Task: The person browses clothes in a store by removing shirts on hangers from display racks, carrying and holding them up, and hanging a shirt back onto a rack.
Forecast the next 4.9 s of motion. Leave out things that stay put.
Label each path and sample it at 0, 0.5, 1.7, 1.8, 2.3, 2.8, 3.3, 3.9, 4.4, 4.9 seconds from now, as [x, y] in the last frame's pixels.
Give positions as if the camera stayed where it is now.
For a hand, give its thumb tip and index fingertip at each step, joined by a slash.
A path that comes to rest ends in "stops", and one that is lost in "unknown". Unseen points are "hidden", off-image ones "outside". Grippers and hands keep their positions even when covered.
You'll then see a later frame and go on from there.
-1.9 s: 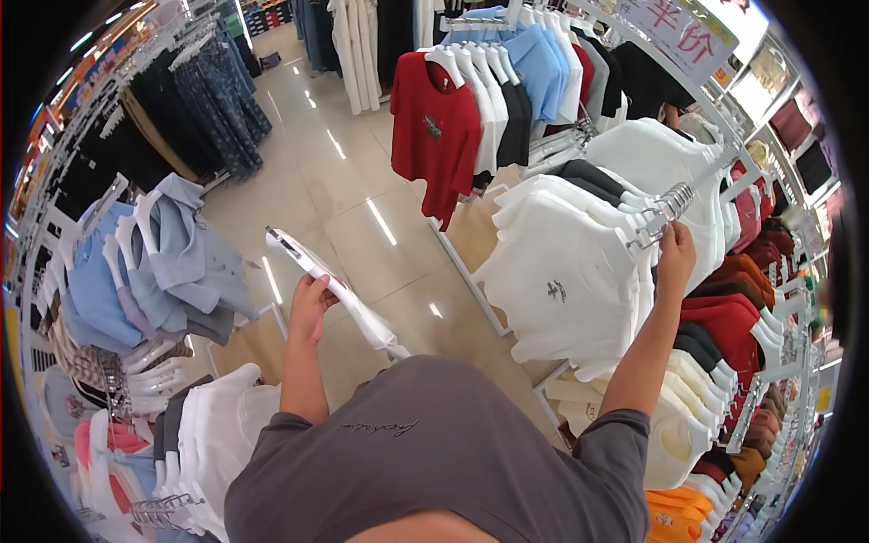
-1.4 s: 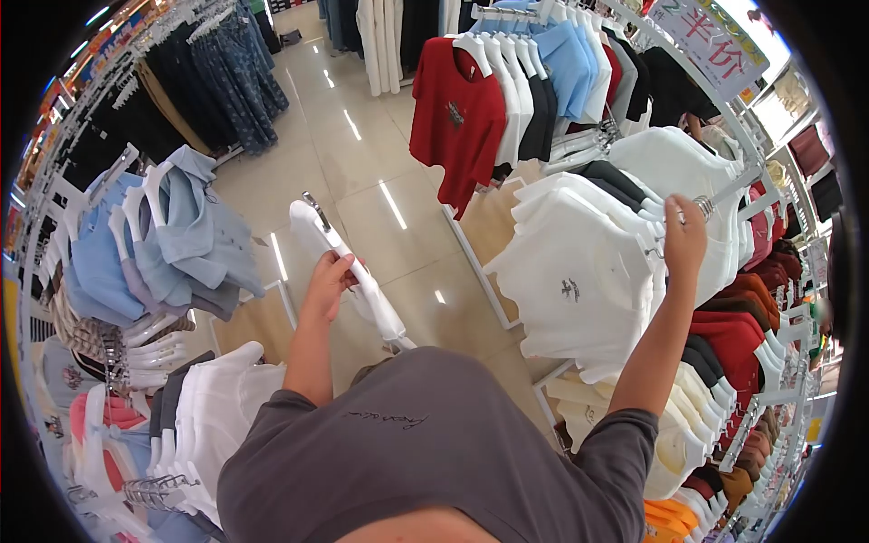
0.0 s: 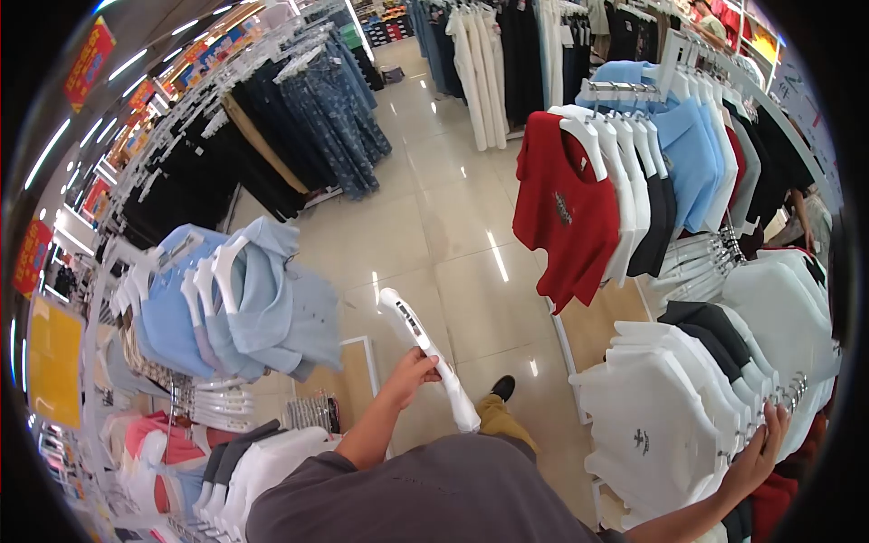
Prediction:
white shirt on hanger: [434, 360] [494, 277] [520, 195] [519, 192] [519, 189] [540, 220] [566, 203] [575, 191] [576, 204] [576, 204]
red shirt on hanger: [565, 210] [565, 210] [577, 211] [577, 211] [583, 246] [521, 419] [495, 416] [496, 419] [509, 402] [478, 416]
left hand: [434, 357]/[439, 354] [492, 253]/[494, 256] [507, 173]/[521, 175] [504, 170]/[519, 172] [511, 168]/[529, 175] [531, 193]/[549, 204] [578, 147]/[594, 153] [568, 165]/[580, 164] [542, 196]/[562, 181] [550, 198]/[566, 189]
right hand: [765, 432]/[772, 409] [761, 440]/[767, 416] [588, 163]/[606, 160] [581, 162]/[603, 160] [586, 188]/[601, 198] [536, 372]/[545, 385] [467, 426]/[475, 433] [442, 425]/[447, 434] [465, 404]/[472, 416] [448, 421]/[451, 435]

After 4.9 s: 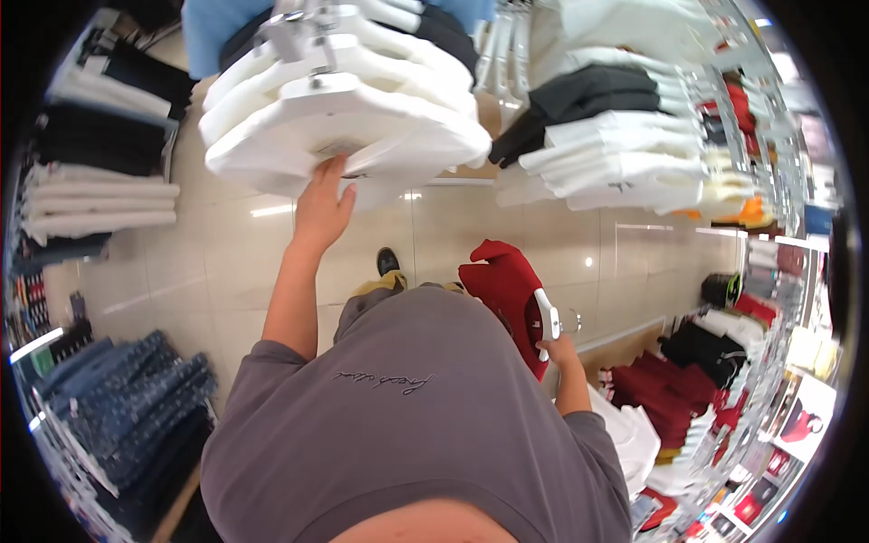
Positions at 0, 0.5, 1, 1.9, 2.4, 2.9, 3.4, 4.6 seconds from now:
red shirt on hanger: [508, 301] [532, 327] [585, 349] [624, 366] [637, 328] [672, 305] [678, 298] [716, 302]
left hand: [351, 188]/[341, 156] [401, 197]/[395, 159] [564, 299]/[575, 279] [613, 333]/[625, 322] [631, 304]/[637, 294] [669, 276]/[674, 267] [687, 262]/[693, 255] [720, 280]/[721, 271]
right hand: [539, 347]/[547, 342] [557, 353]/[560, 350] [603, 371]/[598, 369] [628, 401]/[627, 392] [642, 356]/[631, 354] [677, 328]/[669, 322] [676, 346]/[665, 339] [712, 327]/[709, 329]

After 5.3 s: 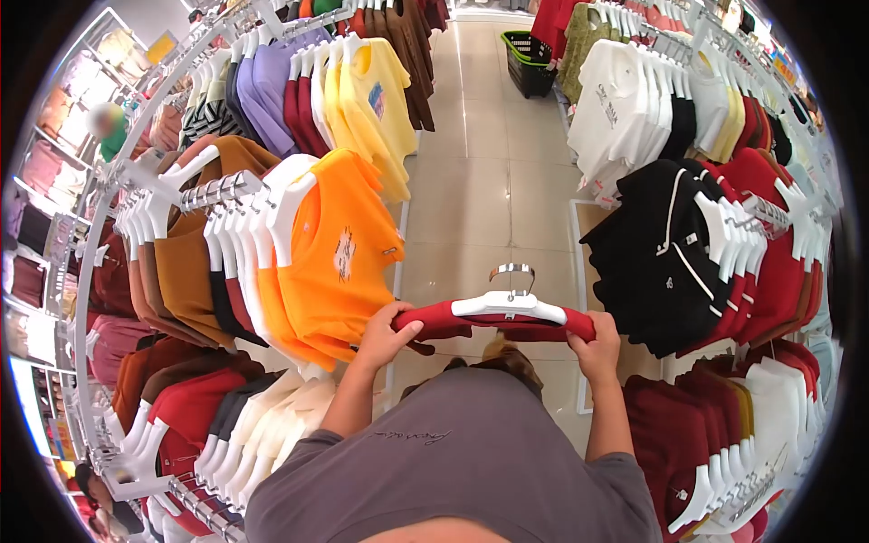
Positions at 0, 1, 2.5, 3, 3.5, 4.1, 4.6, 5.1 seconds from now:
red shirt on hanger: [492, 323] [549, 130] [473, 25] [499, 4] [507, 6] outside outside outside
left hand: [418, 324]/[412, 310] [445, 104]/[463, 107] [416, 25]/[427, 22] outside outside outside outside outside
right hand: [572, 333]/[584, 319] [640, 135]/[629, 129] unknown

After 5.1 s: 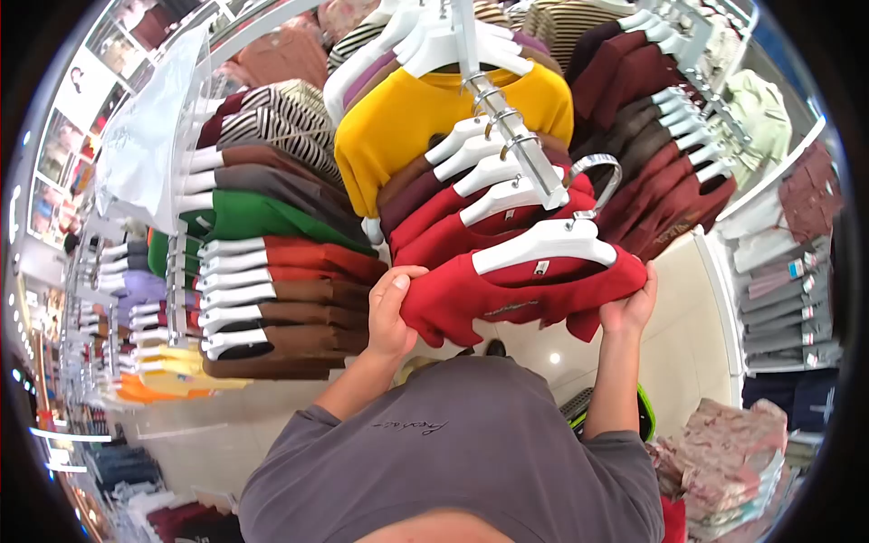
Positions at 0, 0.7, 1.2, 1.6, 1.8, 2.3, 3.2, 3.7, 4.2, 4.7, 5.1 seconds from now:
red shirt on hanger: [519, 292] [507, 273] [519, 265] [519, 261] [517, 262] [516, 263] [519, 268] [525, 267] [529, 265] [534, 267] [526, 264]
left hand: [401, 278]/[423, 273] [424, 272]/[416, 263] [489, 259]/[475, 240] [483, 252]/[475, 243] [480, 256]/[471, 246] [477, 263]/[464, 251] [478, 278]/[451, 257] [490, 265]/[472, 253] [489, 266]/[468, 252] [493, 259]/[476, 217] [480, 253]/[466, 205]
right hand: [652, 267]/[636, 255] [597, 231]/[588, 229] [533, 238]/[554, 215] [530, 231]/[556, 213] [530, 235]/[555, 213] [534, 237]/[555, 212] [554, 233]/[572, 209] [549, 234]/[567, 209] [557, 235]/[569, 203] [591, 208]/[584, 212] [579, 213]/[576, 224]

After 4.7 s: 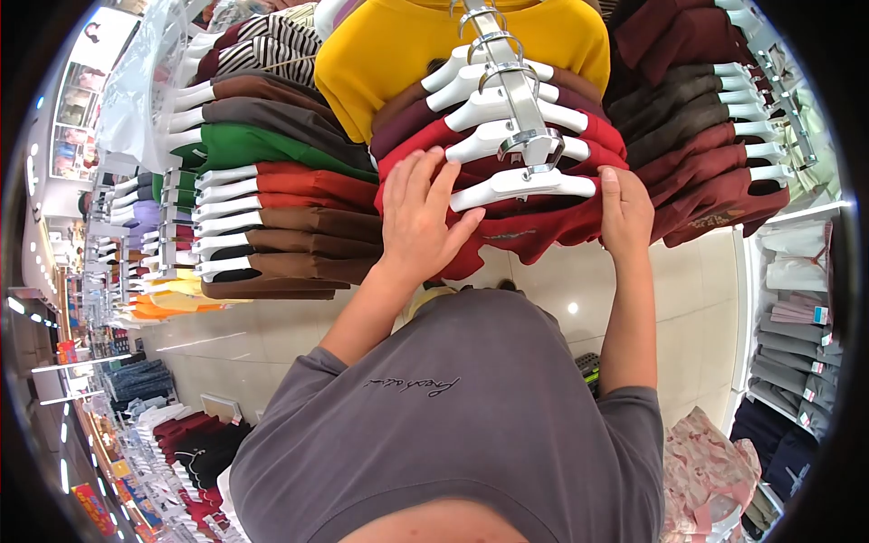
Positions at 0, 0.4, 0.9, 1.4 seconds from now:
right hand: [611, 171]/[603, 173] [597, 174]/[593, 185] [595, 172]/[592, 179] [588, 179]/[591, 168]

